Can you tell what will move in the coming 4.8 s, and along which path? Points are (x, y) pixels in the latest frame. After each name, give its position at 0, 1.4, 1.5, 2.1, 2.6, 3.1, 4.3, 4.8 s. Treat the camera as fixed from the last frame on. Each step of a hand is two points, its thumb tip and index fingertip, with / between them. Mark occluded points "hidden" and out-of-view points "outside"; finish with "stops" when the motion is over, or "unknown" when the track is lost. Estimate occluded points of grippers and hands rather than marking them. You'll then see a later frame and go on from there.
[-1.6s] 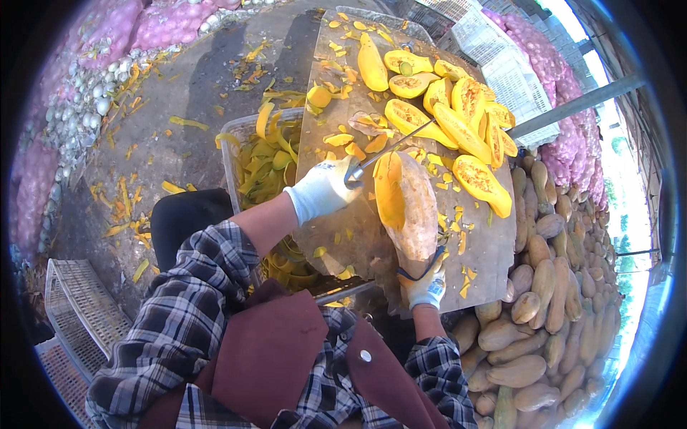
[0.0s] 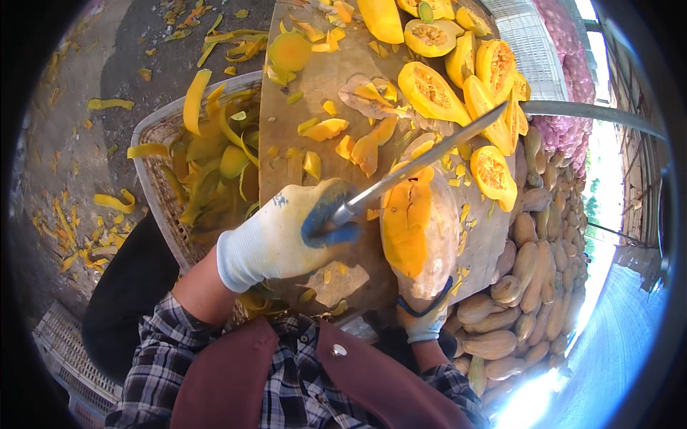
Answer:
large tan butternut squash, partly peeled: (420, 227) (422, 229) (422, 228) (421, 238) (421, 227) (422, 236) (457, 324) (427, 341)
cleaver with wooden handle: (413, 166) (372, 122) (369, 122) (365, 120) (352, 161) (364, 159) (361, 165) (361, 165)
left hand: (344, 240)/(353, 211) (323, 190)/(317, 167) (321, 188)/(315, 165) (427, 189)/(435, 165) (442, 163)/(432, 156) (441, 155)/(429, 147) (362, 325)/(359, 310) (360, 317)/(348, 290)
right hand: (400, 299)/(450, 276) (402, 301)/(448, 276) (402, 300)/(447, 276) (399, 302)/(447, 276) (400, 305)/(447, 277) (397, 302)/(448, 277) (397, 294)/(434, 264) (378, 296)/(386, 269)

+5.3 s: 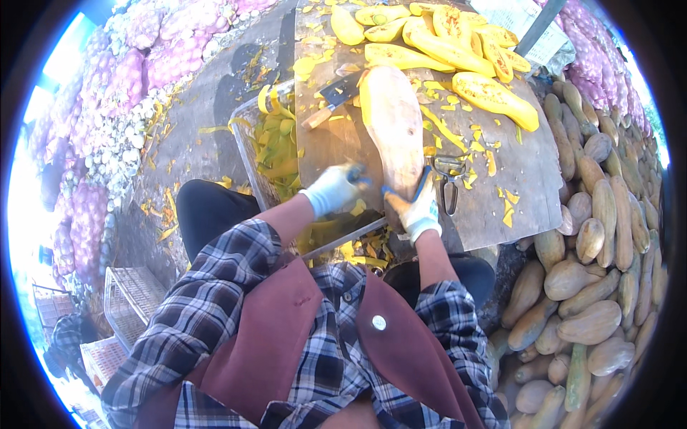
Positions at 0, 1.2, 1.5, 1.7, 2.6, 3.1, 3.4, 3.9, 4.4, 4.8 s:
large tan butternut squash, partly peeled: (395, 134) (392, 110) (392, 110) (392, 110) (392, 110) (392, 110) (392, 110) (393, 120) stops
metal Y-shaped peeler: (449, 176) (449, 176) (449, 176) (452, 169) (397, 150) (393, 157) (393, 156) (383, 139) (376, 123) (353, 214)
left hand: (368, 185)/(363, 173) (355, 165)/(353, 149) (348, 146)/(344, 130) (338, 127)/(330, 109) (399, 170)/(404, 156) (379, 176)/(389, 171) (378, 187)/(379, 155) (370, 171)/(370, 162) (367, 151)/(365, 144) (341, 224)/(348, 201)
right hand: (392, 194)/(435, 171) (436, 168)/(443, 166) (422, 170)/(427, 170) (440, 171)/(453, 166) (389, 191)/(412, 166) (402, 160)/(397, 159) (387, 163)/(385, 161) (409, 173)/(420, 162) (411, 167)/(419, 158) (405, 168)/(416, 157)

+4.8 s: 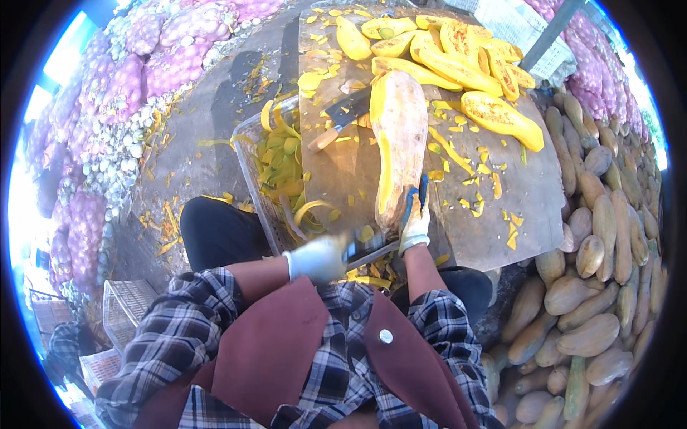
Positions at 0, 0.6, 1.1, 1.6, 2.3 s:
large tan butternut squash, partly peeled: (400, 145) (395, 143) (396, 142) (416, 157) (423, 179)
metal Y-shaped peeler: (359, 240) (354, 223) (359, 198) (327, 186) (351, 164)
left hand: (346, 251)/(353, 226) (338, 234)/(343, 201) (353, 217)/(349, 200) (337, 204)/(314, 176) (319, 258)/(309, 241)
right hand: (410, 191)/(420, 178) (405, 186)/(411, 174) (385, 178)/(415, 169) (419, 188)/(434, 168) (439, 200)/(435, 188)

